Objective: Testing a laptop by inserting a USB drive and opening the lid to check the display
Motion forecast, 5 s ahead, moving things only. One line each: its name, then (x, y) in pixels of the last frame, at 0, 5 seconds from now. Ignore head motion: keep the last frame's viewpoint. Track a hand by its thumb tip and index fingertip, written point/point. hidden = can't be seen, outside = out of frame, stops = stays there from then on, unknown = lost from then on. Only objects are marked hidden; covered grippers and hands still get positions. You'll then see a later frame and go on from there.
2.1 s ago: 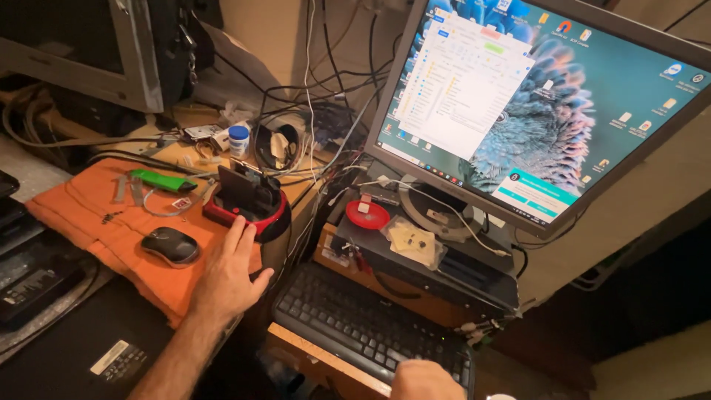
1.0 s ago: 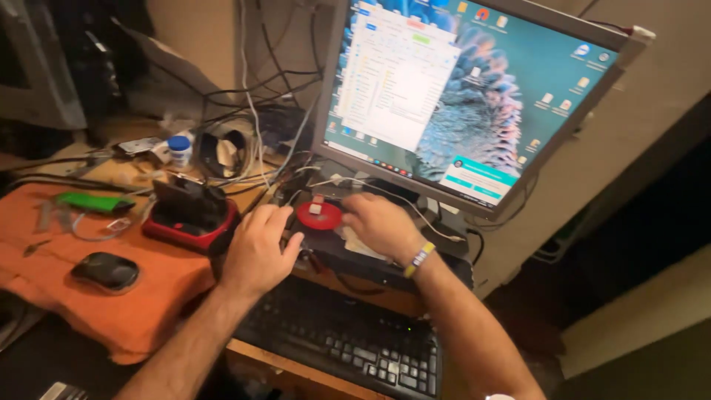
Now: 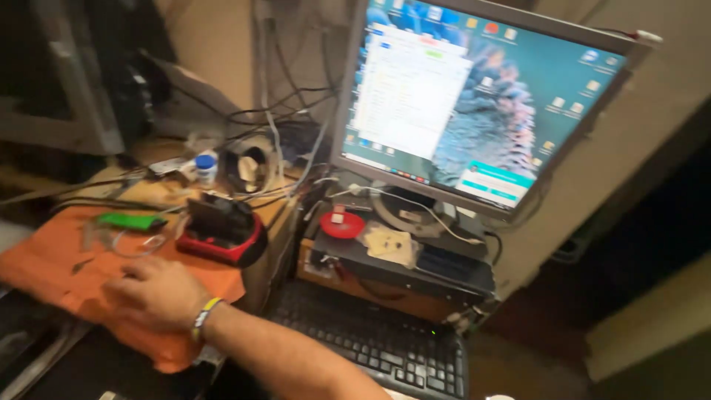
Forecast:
black and grey computer mouse: (131, 283) (110, 299)
right hand: (116, 311)/(111, 288) (106, 318)/(84, 299)

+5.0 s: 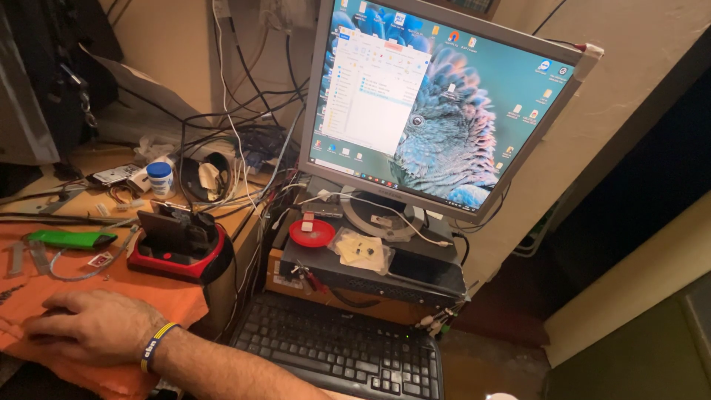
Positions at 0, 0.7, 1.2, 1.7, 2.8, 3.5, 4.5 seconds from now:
red and white USB drive: (308, 222) (308, 222) (308, 222) (308, 222) hidden hidden (243, 392)
black and grey computer mouse: (53, 322) (54, 327) (70, 321) stops
right hand: (49, 344)/(22, 325) (44, 349)/(32, 322) (199, 341)/(185, 316) (329, 210)/(322, 199) (322, 212)/(312, 198) (323, 210)/(312, 196) (332, 212)/(330, 208)

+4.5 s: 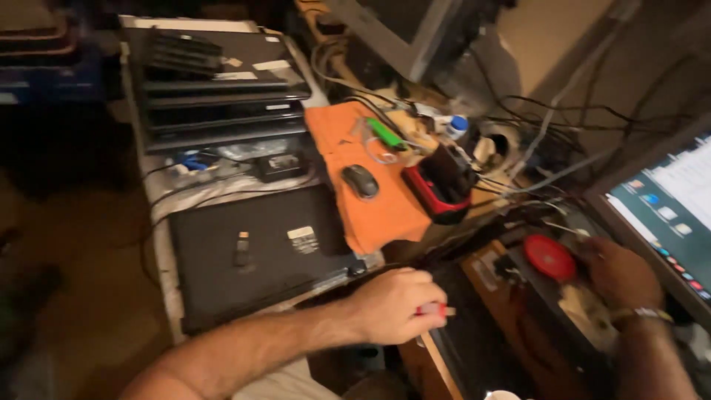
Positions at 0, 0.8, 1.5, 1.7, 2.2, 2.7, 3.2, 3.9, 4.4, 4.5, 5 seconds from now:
red and white USB drive: (434, 310) (235, 210) (196, 258) (247, 225) (393, 205) (397, 212) (388, 206) stops
black USB drive: (241, 250) (241, 250) (249, 237) (311, 239) (415, 211) (413, 210) stops
left hand: (445, 318)/(441, 309) (230, 214)/(232, 214) (200, 265)/(201, 246) (250, 233)/(253, 213) (387, 206)/(395, 205) (394, 206)/(395, 209) (205, 235)/(207, 222) (195, 324)/(177, 289) (200, 327)/(178, 286) (197, 318)/(176, 277) (199, 274)/(167, 244)

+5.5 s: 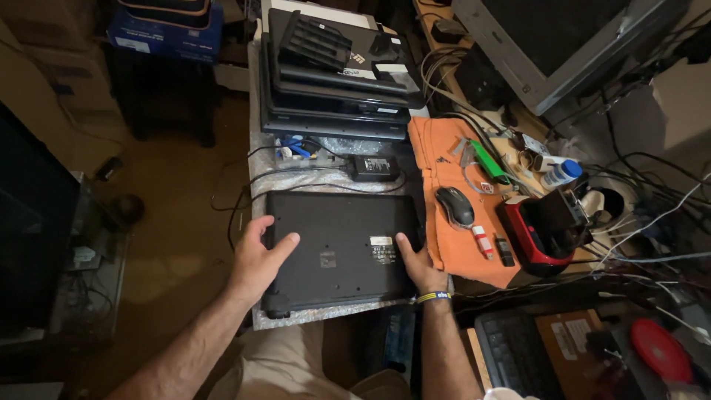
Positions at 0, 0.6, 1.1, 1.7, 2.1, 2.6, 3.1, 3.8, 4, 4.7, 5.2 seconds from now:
black laptop: (341, 249) (334, 252) (309, 259) (342, 246) (338, 258) (334, 271) (336, 246) (343, 225) (341, 228) (327, 233) (342, 228)
left hand: (297, 238)/(271, 219) (268, 231)/(247, 215) (207, 241)/(206, 223) (237, 258)/(233, 228) (236, 268)/(234, 241) (236, 291)/(232, 262) (247, 253)/(235, 225) (265, 230)/(255, 216) (263, 229)/(253, 215) (242, 254)/(236, 241) (238, 253)/(230, 239)
right hand: (394, 231)/(432, 221) (391, 227)/(432, 224) (390, 254)/(410, 243) (407, 260)/(430, 248) (419, 268)/(441, 247) (444, 284)/(447, 264) (439, 257)/(461, 226) (410, 239)/(423, 220) (410, 243)/(418, 223) (405, 242)/(417, 223) (436, 243)/(441, 237)

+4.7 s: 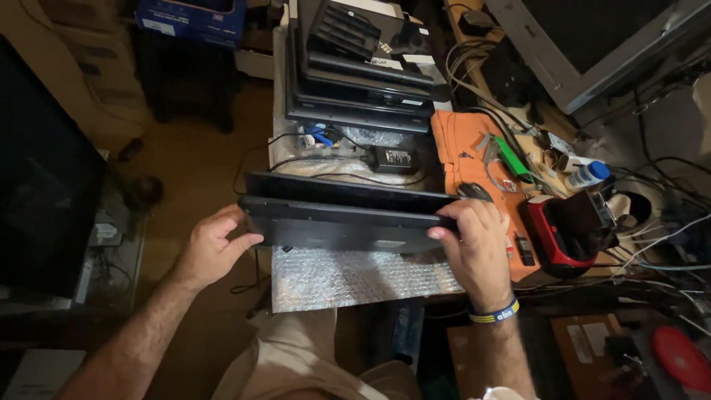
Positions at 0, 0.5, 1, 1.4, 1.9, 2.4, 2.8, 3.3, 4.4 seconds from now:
black laptop: (350, 220) (364, 216) (361, 210) (365, 218) (346, 239) (346, 223) (339, 225) stops
left hand: (264, 237)/(258, 224) (260, 236)/(251, 222) (260, 241)/(254, 223) (244, 226)/(255, 217) (243, 195)/(271, 199) (244, 145)/(274, 154) (249, 142)/(276, 152) (242, 176)/(256, 182) (277, 220)/(270, 208)
right hand: (427, 232)/(440, 215) (456, 236)/(461, 230) (443, 237)/(455, 215) (444, 246)/(476, 214) (421, 289)/(423, 279) (417, 304)/(413, 308) (399, 319)/(393, 319) (390, 337)/(396, 318) (412, 346)/(434, 327)

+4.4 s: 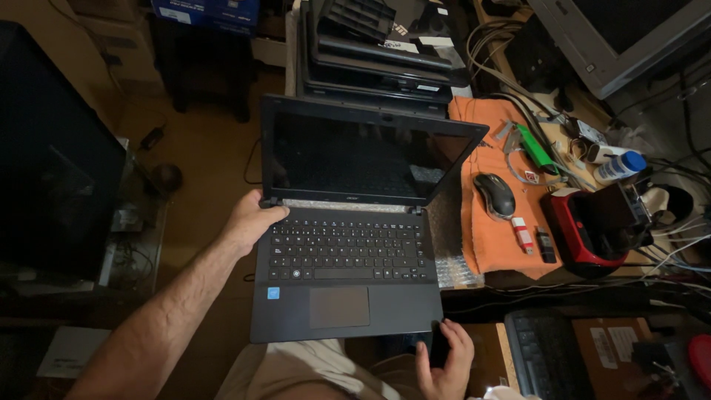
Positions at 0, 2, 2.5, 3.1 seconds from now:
black laptop: (347, 218) (257, 182) (297, 196) (341, 227)
left hand: (286, 212)/(279, 200) (236, 119)/(253, 100) (254, 139)/(270, 124) (242, 154)/(259, 150)

